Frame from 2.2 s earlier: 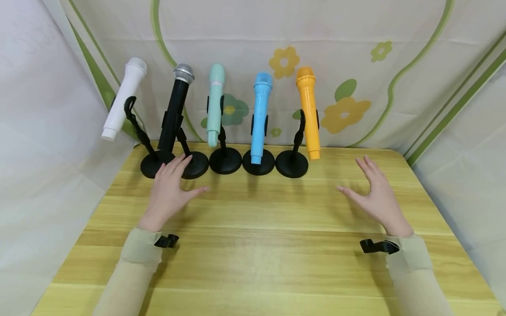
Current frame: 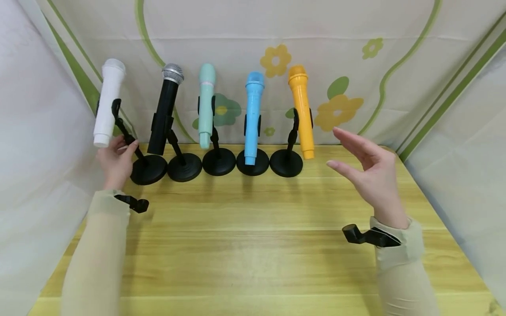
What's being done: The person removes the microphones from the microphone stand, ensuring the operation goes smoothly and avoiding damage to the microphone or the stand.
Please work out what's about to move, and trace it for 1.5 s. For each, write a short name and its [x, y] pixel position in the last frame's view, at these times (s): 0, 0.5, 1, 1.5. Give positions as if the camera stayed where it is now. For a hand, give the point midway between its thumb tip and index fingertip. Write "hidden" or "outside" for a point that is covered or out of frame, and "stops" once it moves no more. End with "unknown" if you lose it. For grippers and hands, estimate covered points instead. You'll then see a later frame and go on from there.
white microphone: [108, 103] [93, 117] [104, 116] [165, 127]
black microphone stand: [135, 148] [131, 160] [148, 167] [193, 181]
left hand: [125, 137] [125, 156] [142, 160] [189, 171]
right hand: [336, 147] [328, 151] [322, 153] [320, 153]

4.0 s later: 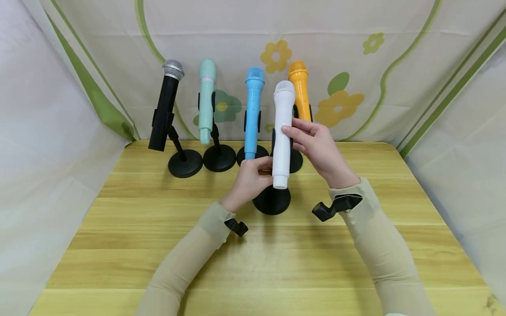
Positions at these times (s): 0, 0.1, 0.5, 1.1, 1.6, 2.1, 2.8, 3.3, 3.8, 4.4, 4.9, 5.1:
white microphone: [283, 134] [283, 135] [283, 135] [283, 134] [283, 134] [284, 127] [285, 115] [284, 121] stops
right hand: [285, 122] [285, 123] [285, 123] [285, 122] [285, 122] [285, 115] [287, 103] [287, 109] [288, 114] [286, 126] stops

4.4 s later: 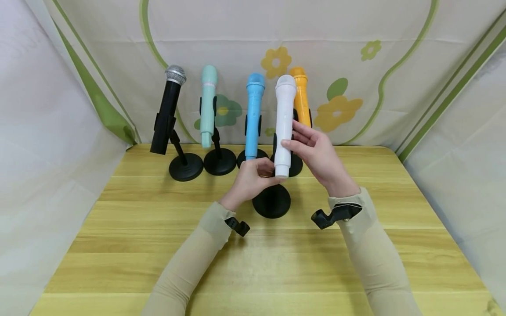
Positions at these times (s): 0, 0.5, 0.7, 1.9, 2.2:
white microphone: [284, 126] [284, 125] [284, 124] [287, 97] [299, 81]
right hand: [286, 130] [287, 129] [287, 127] [290, 102] [300, 87]

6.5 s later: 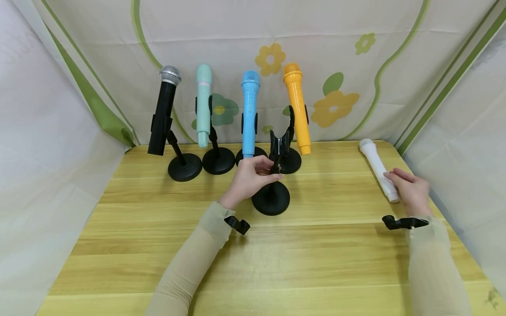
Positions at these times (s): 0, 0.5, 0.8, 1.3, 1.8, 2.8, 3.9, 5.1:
right hand: [392, 170] [392, 149] [379, 142] [351, 140] [309, 153] [276, 154] [274, 158] [274, 165]

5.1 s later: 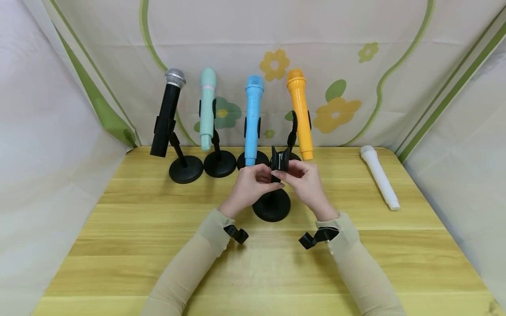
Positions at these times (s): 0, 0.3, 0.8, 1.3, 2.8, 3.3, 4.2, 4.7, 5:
black microphone stand: [275, 186] [275, 186] [271, 186] [249, 187] [131, 174] [131, 159] [135, 152] stops
left hand: [279, 182] [279, 181] [274, 178] [251, 180] [121, 161] [120, 146] [124, 137] [143, 144] [167, 154]
right hand: [276, 169] [276, 171] [281, 171] [286, 176] [294, 176] [297, 176] stops

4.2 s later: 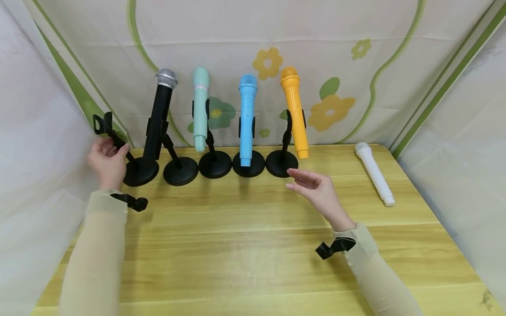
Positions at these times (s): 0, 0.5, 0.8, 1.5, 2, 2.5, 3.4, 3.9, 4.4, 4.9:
black microphone with silver head: [160, 114] [160, 114] [160, 114] [160, 114] [158, 114] [152, 119] [173, 138] [197, 144] [223, 151] [246, 156]
black microphone stand: [172, 151] [172, 151] [172, 151] [172, 151] [171, 152] [170, 157] [190, 177] [208, 183] [229, 189] [249, 194]
left hand: [115, 139] [135, 147] [161, 156] [168, 144] [169, 147] [167, 154] [187, 168] [207, 178] [229, 185] [249, 189]

